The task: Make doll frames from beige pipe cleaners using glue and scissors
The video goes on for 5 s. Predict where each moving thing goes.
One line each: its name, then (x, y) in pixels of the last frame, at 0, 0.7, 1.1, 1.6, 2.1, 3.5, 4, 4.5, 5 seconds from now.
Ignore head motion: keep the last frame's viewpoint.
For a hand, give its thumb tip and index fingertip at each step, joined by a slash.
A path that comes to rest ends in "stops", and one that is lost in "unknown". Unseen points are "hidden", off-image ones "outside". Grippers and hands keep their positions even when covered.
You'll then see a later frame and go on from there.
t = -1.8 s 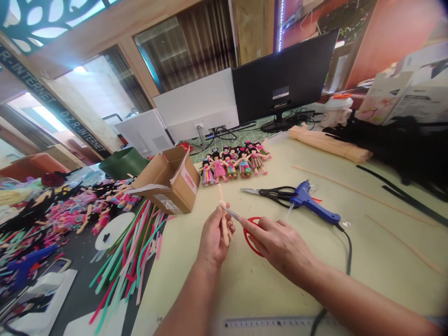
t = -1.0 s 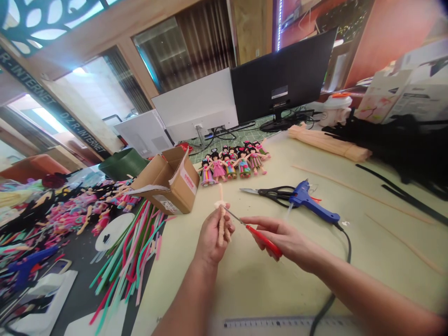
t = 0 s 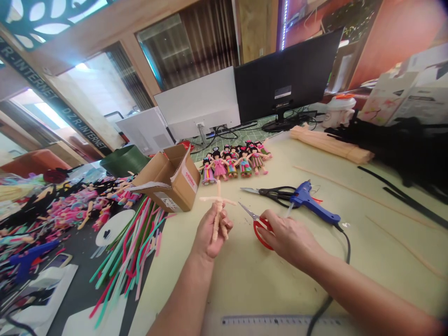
beige pipe cleaner doll frame: (218, 208) (245, 219) (255, 227) (255, 227) (252, 232) (255, 224) (253, 227) (234, 217) (224, 215)
red-handled scissors: (258, 224) (264, 238) stops
short beige pipe cleaner: (405, 244) (405, 244) (405, 244) (405, 244) (405, 244) (405, 244) (405, 244) (405, 244) (385, 241)
left hand: (217, 202)/(223, 204) (244, 214)/(249, 222) (253, 221)/(260, 235) (255, 221)/(260, 227) (258, 223)/(253, 230) (256, 221)/(262, 221) (256, 222)/(260, 226) (237, 213)/(242, 218) (227, 216)/(229, 208)
right hand: (262, 225)/(266, 227) (267, 214)/(267, 217) (259, 221)/(263, 224) (257, 222)/(259, 228) (257, 228)/(253, 227) (256, 218)/(257, 225) (256, 220)/(255, 226) (289, 195)/(281, 194) (350, 190)/(342, 190)

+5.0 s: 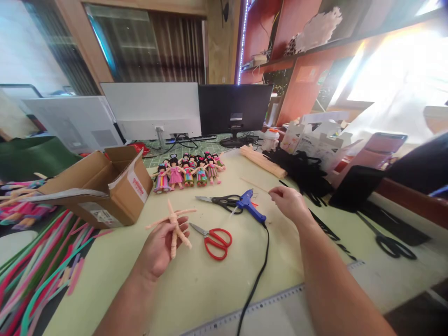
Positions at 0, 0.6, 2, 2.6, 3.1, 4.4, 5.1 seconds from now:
beige pipe cleaner doll frame: (174, 223) (184, 219) (186, 223) (174, 218) (179, 217) stops
blue hot glue gun: (249, 203) (249, 203) (249, 203) (249, 203) (247, 201) (211, 218) (204, 226)
short beige pipe cleaner: (285, 229) (277, 229) (208, 224) (213, 250) (218, 272) stops
left hand: (177, 224)/(180, 215) (188, 223)/(189, 215) (186, 218)/(191, 220) (178, 218)/(180, 213) (180, 218)/(181, 213) stops
right hand: (272, 196)/(268, 196) (265, 212)/(268, 216) (205, 214)/(206, 219) (205, 232)/(207, 239) (247, 203)/(249, 197) (202, 227)/(207, 229) (197, 233)/(206, 234)

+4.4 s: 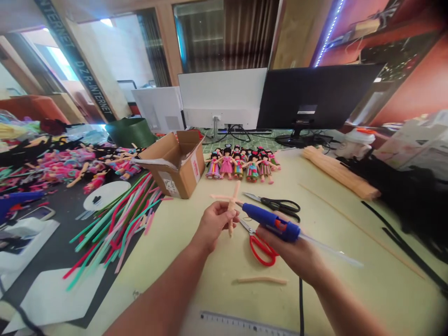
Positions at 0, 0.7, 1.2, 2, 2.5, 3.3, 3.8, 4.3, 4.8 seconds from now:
blue hot glue gun: (273, 222) (261, 228) (262, 227) (263, 227) (263, 227) (264, 227) (263, 227) (263, 227) (324, 202)
right hand: (260, 228)/(264, 231) (252, 232)/(261, 237) (252, 231)/(264, 238) (254, 231)/(267, 239) (254, 231)/(266, 239) (255, 230)/(268, 240) (254, 231)/(268, 239) (254, 232)/(266, 239) (310, 202)/(312, 209)

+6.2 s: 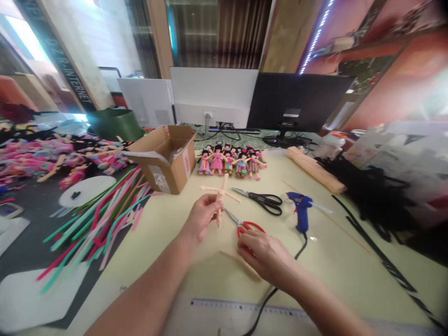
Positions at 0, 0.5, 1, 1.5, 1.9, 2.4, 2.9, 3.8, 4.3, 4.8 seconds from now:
beige pipe cleaner doll frame: (220, 198) (221, 200) (218, 196) (222, 200) (226, 200) (227, 204) (229, 206) (231, 209) (233, 210) (235, 211)
long beige pipe cleaner: (333, 219) (333, 210) (303, 207) (266, 204) (244, 204) (239, 207) (238, 210) (240, 212) stops
left hand: (224, 201)/(221, 200) (225, 202)/(221, 200) (222, 199)/(218, 199) (227, 203)/(222, 203) (231, 204)/(227, 203) (231, 205)/(230, 203) (232, 209)/(230, 208) (234, 205)/(235, 209) stops
right hand: (243, 246)/(247, 255) (328, 218)/(326, 223) unknown

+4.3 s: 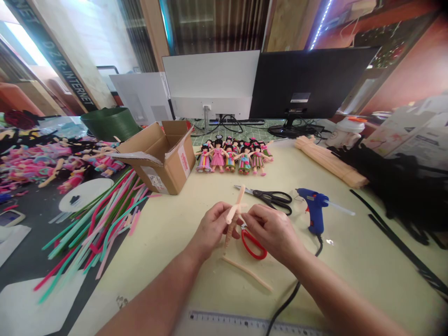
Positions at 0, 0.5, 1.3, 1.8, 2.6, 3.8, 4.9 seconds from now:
beige pipe cleaner doll frame: (234, 214) (237, 215) (239, 216) (238, 211) (241, 207) (226, 199) (236, 205)
long beige pipe cleaner: (243, 220) (245, 221) hidden hidden (335, 277) hidden hidden
left hand: (237, 209)/(237, 214) (239, 210)/(239, 216) (235, 208)/(240, 215) (238, 218)/(239, 209) (237, 215)/(236, 210) (224, 200)/(224, 198) (235, 209)/(237, 205)
right hand: (246, 214)/(255, 228) (246, 212)/(246, 214) (246, 212)/(245, 218) (245, 209)/(247, 215) (244, 210)/(247, 216) (235, 204)/(225, 199) (239, 209)/(235, 209)

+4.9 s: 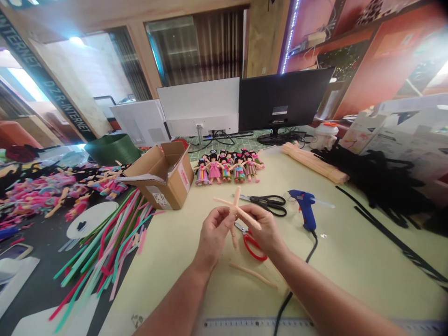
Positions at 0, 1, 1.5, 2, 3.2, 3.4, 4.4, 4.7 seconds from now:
beige pipe cleaner doll frame: (234, 211) (232, 219) (233, 219) (234, 220) (234, 217) stops
long beige pipe cleaner: hidden (296, 289) (299, 292) (270, 289) (274, 282) stops
left hand: (234, 214)/(235, 211) (235, 216)/(237, 215) (234, 215)/(240, 217) (234, 215)/(242, 221) (238, 218)/(239, 216) (238, 218)/(241, 218) (235, 216)/(236, 211) (234, 215)/(235, 211)

